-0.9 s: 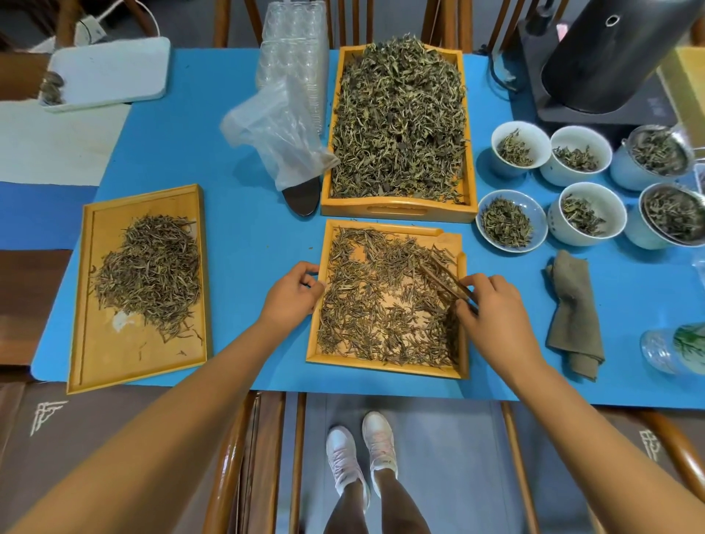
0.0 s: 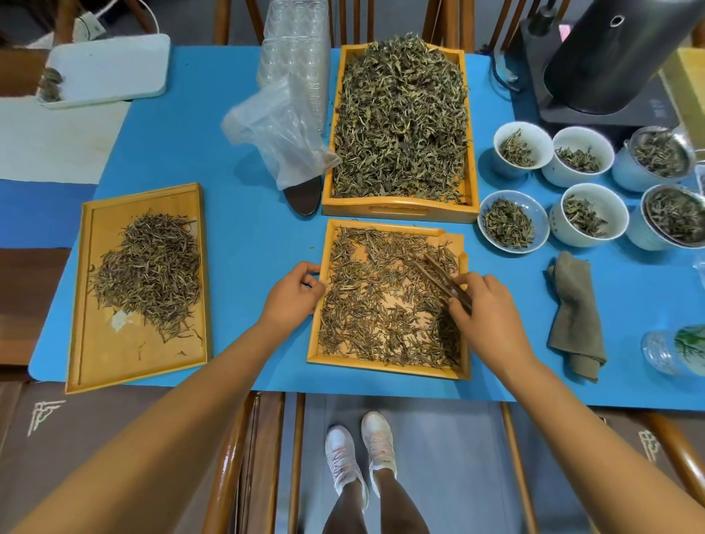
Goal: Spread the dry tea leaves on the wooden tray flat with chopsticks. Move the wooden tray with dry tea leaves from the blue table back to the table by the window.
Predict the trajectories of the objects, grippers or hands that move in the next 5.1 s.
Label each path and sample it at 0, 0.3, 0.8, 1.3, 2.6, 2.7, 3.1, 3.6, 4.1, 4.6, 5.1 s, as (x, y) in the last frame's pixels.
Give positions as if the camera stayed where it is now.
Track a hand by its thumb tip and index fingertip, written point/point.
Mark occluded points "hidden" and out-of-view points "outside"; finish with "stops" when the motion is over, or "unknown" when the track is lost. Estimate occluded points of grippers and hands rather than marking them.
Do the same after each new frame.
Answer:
square wooden tray with tea leaves: (390, 298) (390, 298) (390, 298) (390, 298) (392, 297) (391, 297) (383, 281) (289, 164) outside hidden hidden
wooden chopstick-style tea tongs: (445, 283) (456, 286) (472, 304) (511, 302) (506, 317) (506, 317) (506, 317) (506, 317) hidden hidden hidden
left hand: (325, 279)/(322, 271) (326, 279)/(322, 270) (325, 280)/(322, 271) (322, 281)/(322, 272) (321, 279)/(317, 266) (318, 277)/(315, 265) (302, 258)/(301, 254) (141, 148)/(158, 156) unknown
right hand: (453, 297)/(455, 278) (464, 302)/(469, 286) (475, 320)/(480, 303) (509, 311)/(525, 296) (471, 288)/(459, 295) (472, 287)/(460, 292) (466, 259)/(457, 268) (400, 88)/(395, 114) outside unknown

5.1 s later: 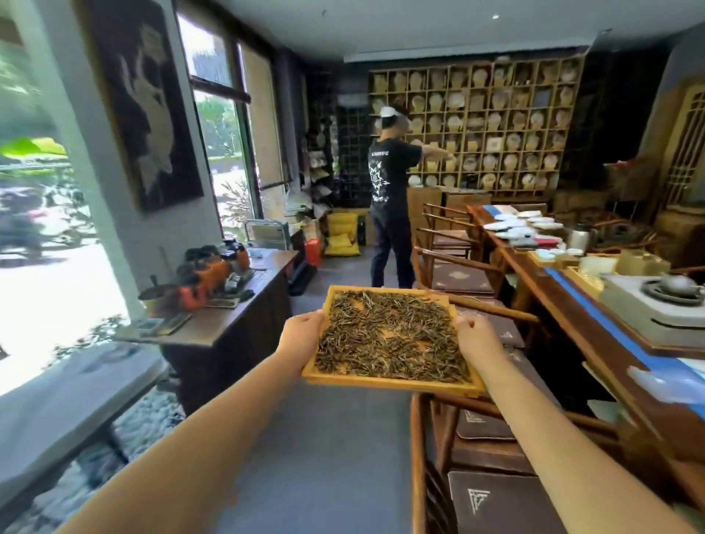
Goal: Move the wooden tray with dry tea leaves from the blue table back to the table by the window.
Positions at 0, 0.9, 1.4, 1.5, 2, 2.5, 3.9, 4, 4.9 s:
square wooden tray with tea leaves: (391, 336) (270, 292) (256, 270) (252, 265) (244, 254) (238, 247) (200, 312) (200, 314) (206, 328)
left hand: (325, 314)/(333, 328) (218, 279)/(228, 283) (214, 261)/(220, 261) (210, 256)/(217, 255) (209, 244)/(216, 244) (210, 243)/(217, 240) (176, 318)/(176, 324) (177, 321)/(181, 325) (184, 336)/(189, 337)
right hand: (461, 317)/(456, 328) (312, 271)/(312, 280) (289, 252)/(289, 259) (283, 248)/(283, 255) (270, 240)/(270, 245) (258, 233)/(258, 238) (205, 291)/(207, 294) (206, 293)/(207, 296) (212, 309)/(212, 312)

